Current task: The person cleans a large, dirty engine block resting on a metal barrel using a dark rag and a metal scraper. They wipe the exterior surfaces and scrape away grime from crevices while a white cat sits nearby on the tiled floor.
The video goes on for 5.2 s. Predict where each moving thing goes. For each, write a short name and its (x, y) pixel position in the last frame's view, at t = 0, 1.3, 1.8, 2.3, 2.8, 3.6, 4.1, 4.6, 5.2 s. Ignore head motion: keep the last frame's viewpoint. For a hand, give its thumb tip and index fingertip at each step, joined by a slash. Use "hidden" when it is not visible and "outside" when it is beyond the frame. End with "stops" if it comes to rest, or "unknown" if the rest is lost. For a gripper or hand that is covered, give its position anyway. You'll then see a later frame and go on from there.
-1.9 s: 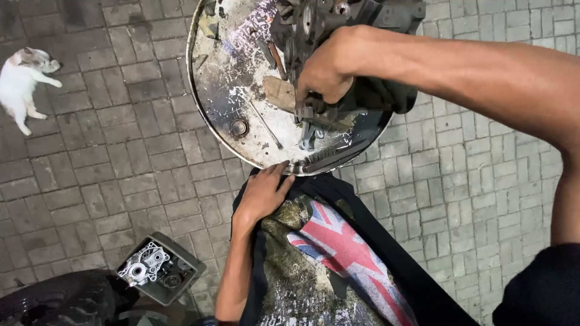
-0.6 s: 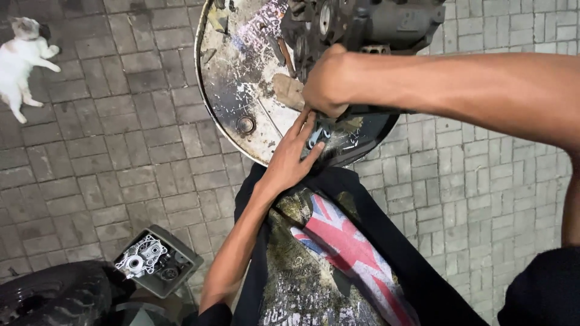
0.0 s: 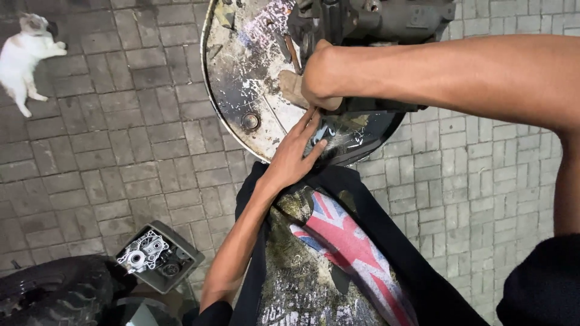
dark rag: (340, 109) (371, 196) (339, 189) (294, 148) (285, 134) (289, 123) (301, 126) (299, 130) (322, 136)
black-handled metal scraper: hidden (392, 204) (373, 183) (354, 163) (350, 128) (355, 146) (354, 152) (397, 138) (402, 114)
left hand: (325, 140)/(320, 108) (378, 211)/(380, 182) (350, 194)/(337, 182) (272, 135)/(265, 129) (275, 117)/(255, 112) (257, 124)/(266, 124) (300, 127)/(295, 118) (330, 119)/(336, 119) (346, 117)/(357, 120)
right hand: (328, 84)/(327, 83) (359, 194)/(356, 168) (330, 202)/(342, 172) (352, 176)/(345, 173) (361, 144)/(362, 130) (366, 151)/(359, 143) (360, 158)/(352, 151) (409, 148)/(398, 137) (429, 123)/(420, 118)

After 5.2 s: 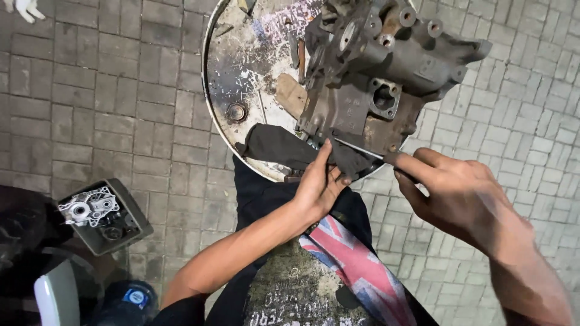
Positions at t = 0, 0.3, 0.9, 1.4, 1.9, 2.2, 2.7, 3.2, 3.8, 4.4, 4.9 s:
black-handled metal scraper: (381, 158) (366, 145) (393, 141) (366, 135) (393, 147) (407, 155) (380, 188) (375, 191) (347, 186) (336, 190) (333, 182)
left hand: (329, 141)/(339, 147) (322, 133)/(329, 153) (327, 132)/(340, 149) (323, 134)/(343, 143) (331, 133)/(344, 145) (335, 147)/(345, 158) (348, 178)/(339, 165) (349, 179)/(343, 164) (315, 157)/(311, 160) (298, 164)/(299, 169) (332, 189)/(328, 188)
right hand: (403, 176)/(396, 168) (405, 161)/(386, 160) (402, 154)/(391, 144) (397, 142)/(386, 164) (403, 162)/(388, 148) (416, 171)/(402, 154) (395, 198)/(382, 187) (393, 199)/(378, 193) (355, 194)/(348, 181) (331, 194)/(326, 191) (332, 180)/(338, 178)

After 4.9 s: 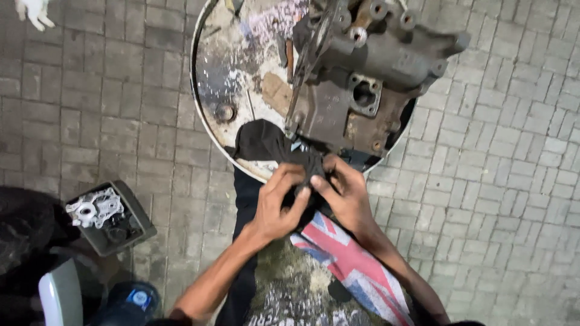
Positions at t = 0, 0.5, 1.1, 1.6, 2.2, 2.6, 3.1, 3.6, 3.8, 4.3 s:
dark rag: (285, 156) (294, 179) (292, 154) (285, 153) (319, 149) (307, 151) (316, 149) (326, 149) (314, 166) (307, 174)
left hand: (310, 187)/(306, 186) (296, 181)/(290, 190) (329, 182)/(322, 186) (295, 164)/(301, 168) (277, 149)/(287, 132) (274, 149)/(287, 132) (273, 154)/(289, 138) (267, 151)/(282, 151) (270, 149)/(284, 134) (287, 142)/(294, 148)
right hand: (311, 179)/(318, 177) (316, 184)/(313, 193) (312, 150)/(321, 135) (315, 154)/(317, 151) (322, 136)/(312, 130) (331, 148)/(334, 149) (316, 139)/(326, 136) (334, 131)/(323, 132) (321, 146)/(305, 141) (317, 152)/(306, 157)

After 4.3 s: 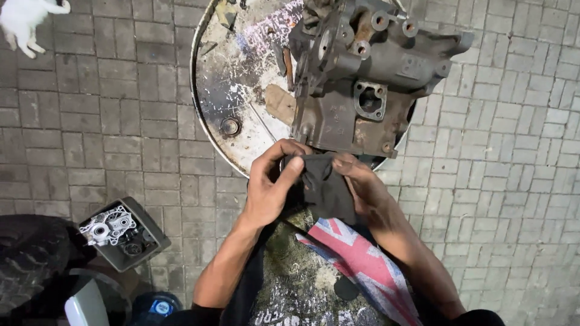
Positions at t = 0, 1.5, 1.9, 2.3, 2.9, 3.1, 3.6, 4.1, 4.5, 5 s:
dark rag: (322, 186) (323, 170) (314, 158) (310, 156) (307, 160) (311, 158) (320, 156) (317, 158) (332, 147) (331, 146)
left hand: (301, 160)/(308, 163) (325, 197)/(335, 187) (327, 184)/(330, 184) (311, 164)/(321, 167) (300, 166)/(310, 170) (296, 165)/(305, 169) (295, 166)/(305, 168) (297, 166)/(305, 167) stops
right hand: (328, 161)/(317, 167) (332, 205)/(331, 189) (341, 154)/(335, 147) (338, 150)/(343, 154) (353, 149)/(342, 148) (361, 153)/(330, 147) (343, 136)/(348, 140) (349, 145)/(337, 140) (357, 127)/(345, 128) (358, 122)/(342, 116)

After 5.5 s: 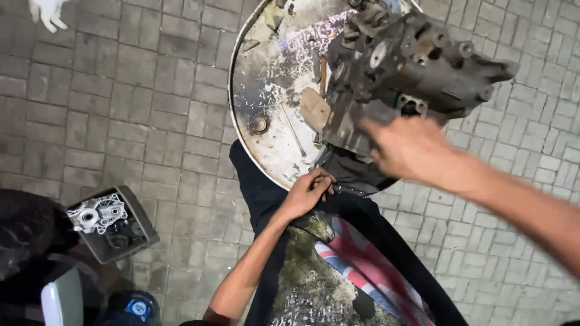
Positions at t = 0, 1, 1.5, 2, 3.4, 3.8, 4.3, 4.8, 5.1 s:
dark rag: (358, 161) (347, 156) (347, 141) (343, 144) (341, 141) (348, 166) (337, 161) (340, 161) (334, 163)
left hand: (328, 178)/(334, 181) (317, 152)/(323, 141) (316, 147)/(336, 128) (312, 151)/(336, 129) (309, 148)/(337, 129) (306, 149)/(333, 131) (296, 151)/(324, 137) (286, 144)/(311, 134) (285, 134)/(305, 128)
right hand: (374, 160)/(367, 133) (332, 169)/(350, 146) (325, 169)/(339, 143) (331, 171)/(341, 143) (329, 176)/(340, 146) (316, 173)/(338, 149) (296, 154)/(321, 139) (296, 145)/(322, 134) (295, 146)/(320, 139)

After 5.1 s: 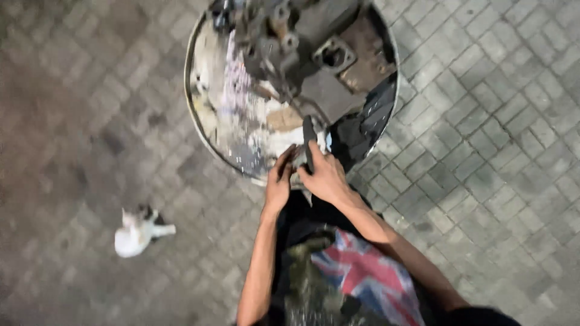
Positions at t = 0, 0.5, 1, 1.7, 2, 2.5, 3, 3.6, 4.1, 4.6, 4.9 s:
dark rag: (333, 145) (310, 135) (293, 141) (292, 131) (303, 121) (306, 154) (307, 143) (300, 159) (287, 167) (305, 174) (323, 178)
left hand: (289, 163)/(295, 145) (263, 165)/(275, 155) (266, 173)/(271, 170) (240, 177)/(251, 172) (238, 168)/(250, 165) (244, 173)/(256, 172) (244, 186)/(255, 185) (246, 192)/(255, 190) (268, 180)/(265, 166) (279, 169)/(279, 165) (289, 165)/(294, 165)
right hand: (300, 167)/(308, 142) (292, 148)/(296, 130) (275, 143)/(279, 134) (272, 146)/(273, 132) (279, 138)/(291, 122) (288, 169)/(304, 150) (271, 150)/(292, 131) (271, 175)/(293, 155) (262, 176)/(257, 180) (315, 173)/(312, 171) (331, 168)/(333, 174)

